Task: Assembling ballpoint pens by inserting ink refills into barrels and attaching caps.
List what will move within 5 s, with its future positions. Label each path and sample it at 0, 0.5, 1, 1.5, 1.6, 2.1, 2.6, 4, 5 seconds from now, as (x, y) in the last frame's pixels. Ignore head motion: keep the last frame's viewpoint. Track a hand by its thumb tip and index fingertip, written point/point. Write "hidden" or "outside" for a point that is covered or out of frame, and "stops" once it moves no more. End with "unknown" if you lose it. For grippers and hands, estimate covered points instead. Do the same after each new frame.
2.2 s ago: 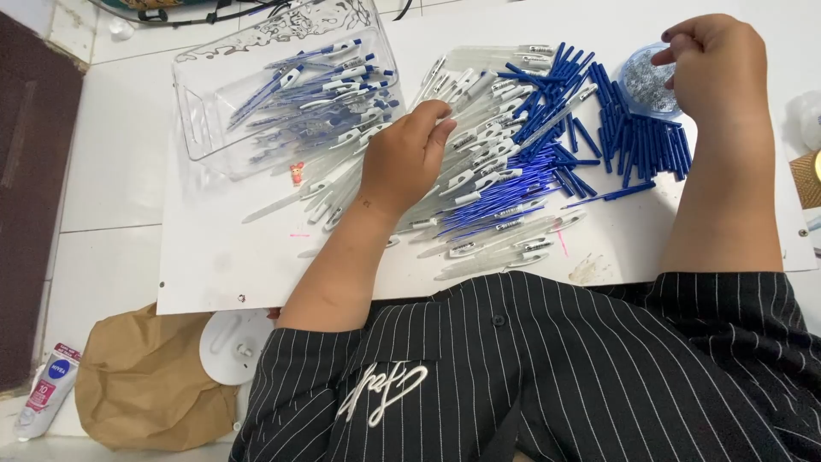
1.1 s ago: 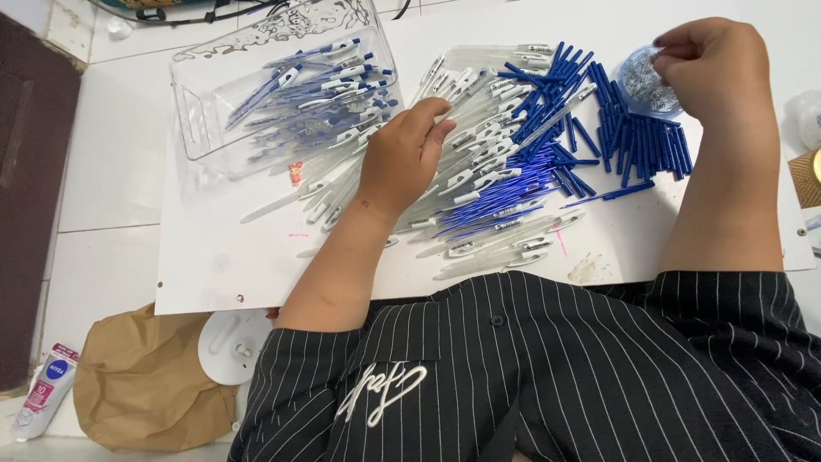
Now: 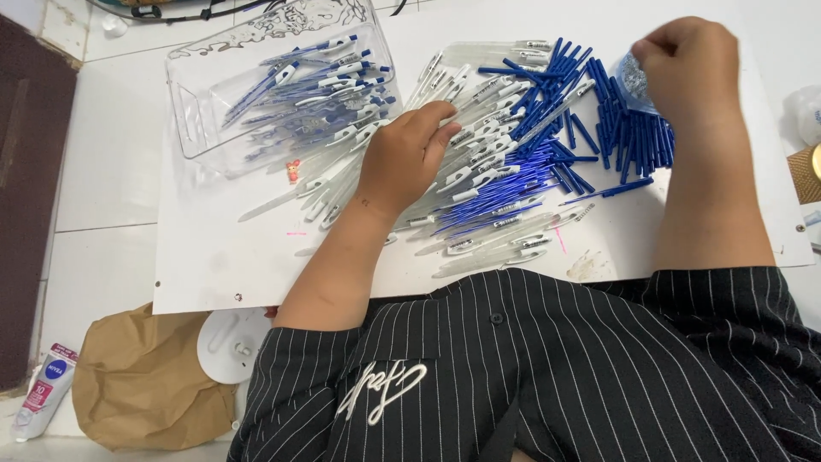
clear pen barrel with white clip: (459, 108) (466, 116) (468, 124) (456, 101) (455, 104) (448, 103) (423, 91) (455, 105) (464, 118)
left hand: (454, 127)/(452, 110) (457, 133)/(463, 116) (463, 143)/(468, 126) (451, 122)/(450, 105) (451, 125)/(450, 108) (448, 121)/(441, 104) (431, 108)/(421, 91) (447, 117)/(447, 104) (461, 129)/(462, 114)
right hand: (649, 48)/(649, 40) (548, 91)/(551, 75) (525, 111)/(529, 83) outside outside (650, 259)/(643, 260) (712, 55)/(715, 47) (537, 161)/(534, 148) (631, 72)/(624, 65)

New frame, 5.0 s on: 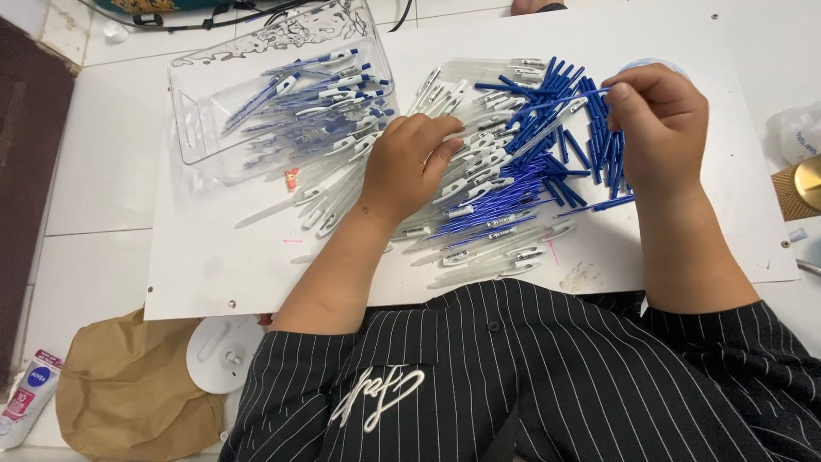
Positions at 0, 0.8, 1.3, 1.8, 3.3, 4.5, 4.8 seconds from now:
clear pen barrel with white clip: (462, 132) (423, 108) (434, 111) (435, 112) (458, 128) (457, 132) (454, 134)
thin blue ink refill: (562, 101) (433, 98) (440, 107) (437, 110) (458, 128) (457, 132) (454, 134)
blue pen plunger cap: hidden hidden hidden hidden (542, 79) (518, 94) (513, 99)
left hand: (458, 142)/(459, 129) (428, 121)/(422, 103) (433, 124)/(429, 107) (435, 123)/(431, 109) (460, 144)/(455, 124) (453, 144)/(448, 132) (453, 146)/(451, 136)
right hand: (616, 95)/(611, 89) (540, 96)/(533, 82) (488, 83)/(490, 71) (491, 97)/(476, 80) (561, 67)/(571, 54) (527, 80)/(531, 85) (520, 88)/(516, 89)

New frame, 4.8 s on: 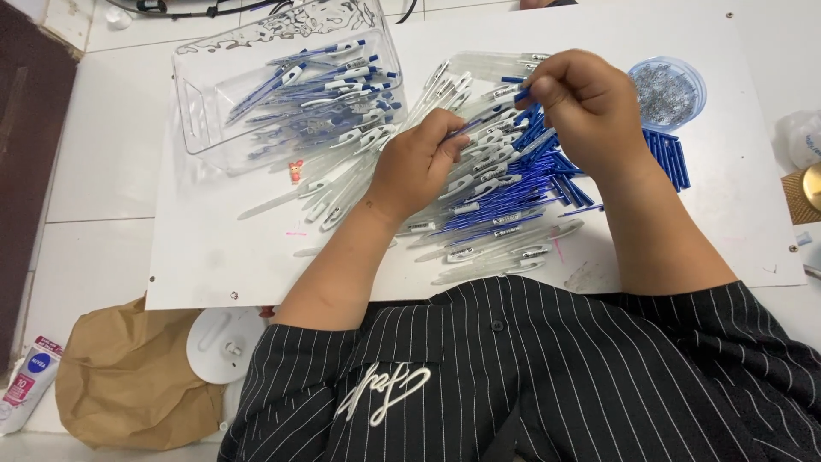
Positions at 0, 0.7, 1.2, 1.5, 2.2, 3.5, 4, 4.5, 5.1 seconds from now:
clear pen barrel with white clip: (464, 128) (468, 131) (325, 62) hidden hidden hidden hidden hidden hidden
left hand: (462, 140)/(461, 130) (464, 144)/(460, 133) (327, 78)/(326, 47) (425, 121)/(422, 101) (455, 157)/(451, 145) (449, 142)/(446, 136) (446, 144)/(450, 131) (450, 143)/(451, 130) (456, 145)/(462, 129)
right hand: (534, 83)/(530, 83) (518, 90)/(515, 119) (571, 54)/(568, 58) (590, 47)/(592, 44) (665, 85)/(677, 71) (657, 71)/(676, 85) (670, 104)/(672, 92) (685, 93)/(692, 81) (683, 83)/(685, 77)

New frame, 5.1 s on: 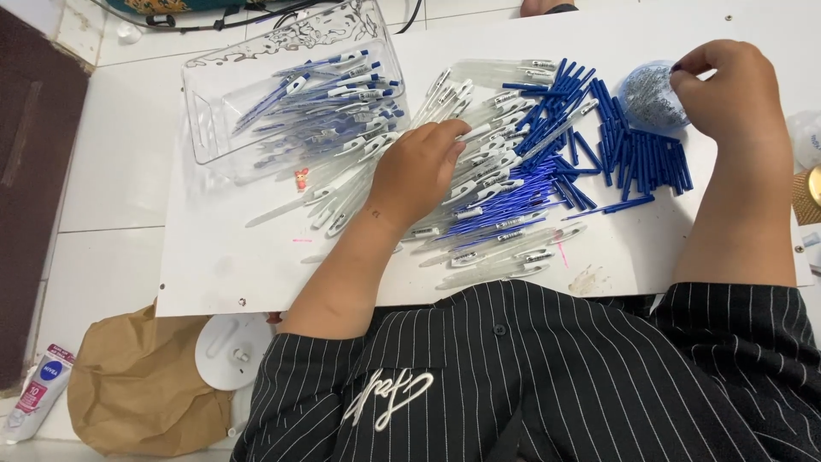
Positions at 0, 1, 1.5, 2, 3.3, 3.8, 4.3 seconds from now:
left hand: (458, 147)/(463, 131) (466, 153)/(476, 134) (470, 151)/(483, 139) (456, 147)/(469, 132) (458, 149)/(471, 130) (466, 149)/(473, 134) (464, 149)/(473, 136)
right hand: (684, 79)/(686, 72) (527, 134)/(520, 121) (508, 139)/(504, 134) (557, 178)/(548, 153) (633, 76)/(638, 68) (542, 150)/(534, 101) (543, 126)/(545, 119)

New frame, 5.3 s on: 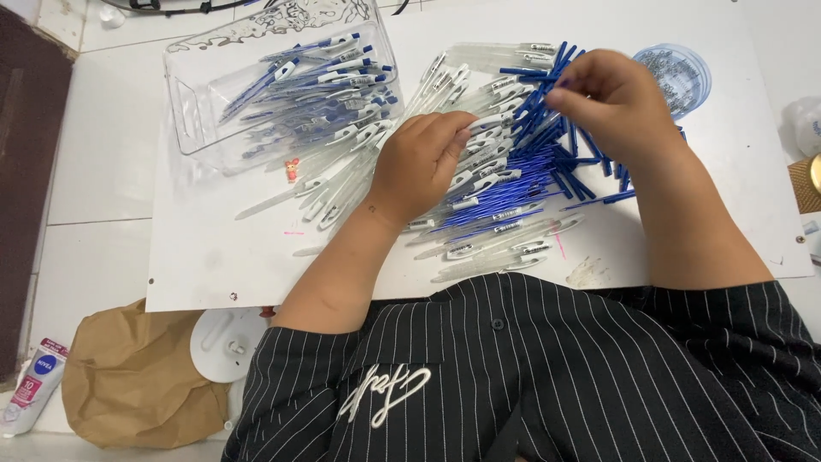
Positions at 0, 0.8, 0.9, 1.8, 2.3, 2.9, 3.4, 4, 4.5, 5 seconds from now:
clear pen barrel with white clip: (468, 127) (466, 127) (466, 129) (473, 138) (328, 55) hidden hidden hidden hidden hidden
blue pen plunger cap: (545, 100) (529, 107) (529, 110) (524, 122) hidden hidden hidden hidden hidden hidden
left hand: (465, 133)/(474, 120) (467, 134)/(475, 119) (468, 135)/(479, 119) (479, 154)/(483, 106) (333, 70)/(340, 38) (361, 67)/(355, 60) (401, 77)/(384, 75) (400, 53)/(383, 56) (395, 25)/(389, 17) (407, 21)/outside
right hand: (551, 98)/(560, 87) (560, 103)/(562, 87) (553, 105)/(559, 95) (529, 127)/(530, 124) (656, 32)/(647, 26) outside outside outside (563, 35)/(560, 14) (501, 86)/(497, 69)

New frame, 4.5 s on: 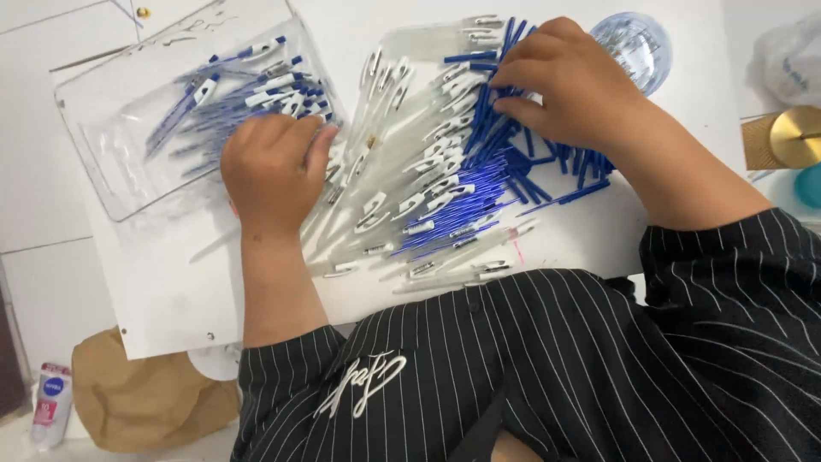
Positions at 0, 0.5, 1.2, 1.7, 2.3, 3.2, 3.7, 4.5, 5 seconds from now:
clear pen barrel with white clip: hidden hidden (389, 174) (410, 144) (441, 150) (383, 133) (393, 136) (412, 140) (427, 151)
thin blue ink refill: hidden hidden hidden hidden hidden hidden hidden (508, 118) (562, 62)
left hand: (328, 125)/(320, 122) (340, 122)/(338, 108) (425, 171)/(418, 116) (416, 151)/(411, 118) (436, 160)/(446, 122) (373, 148)/(393, 128) (386, 144)/(410, 129) (413, 156)/(418, 132) (429, 166)/(435, 143)
right hand: (507, 100)/(500, 79) (448, 164)/(441, 151) (441, 175)/(435, 163) (569, 93)/(590, 62) (566, 53)/(566, 47) (482, 184)/(466, 167) (489, 174)/(479, 161) (569, 71)/(563, 71) (654, 12)/(647, 15)

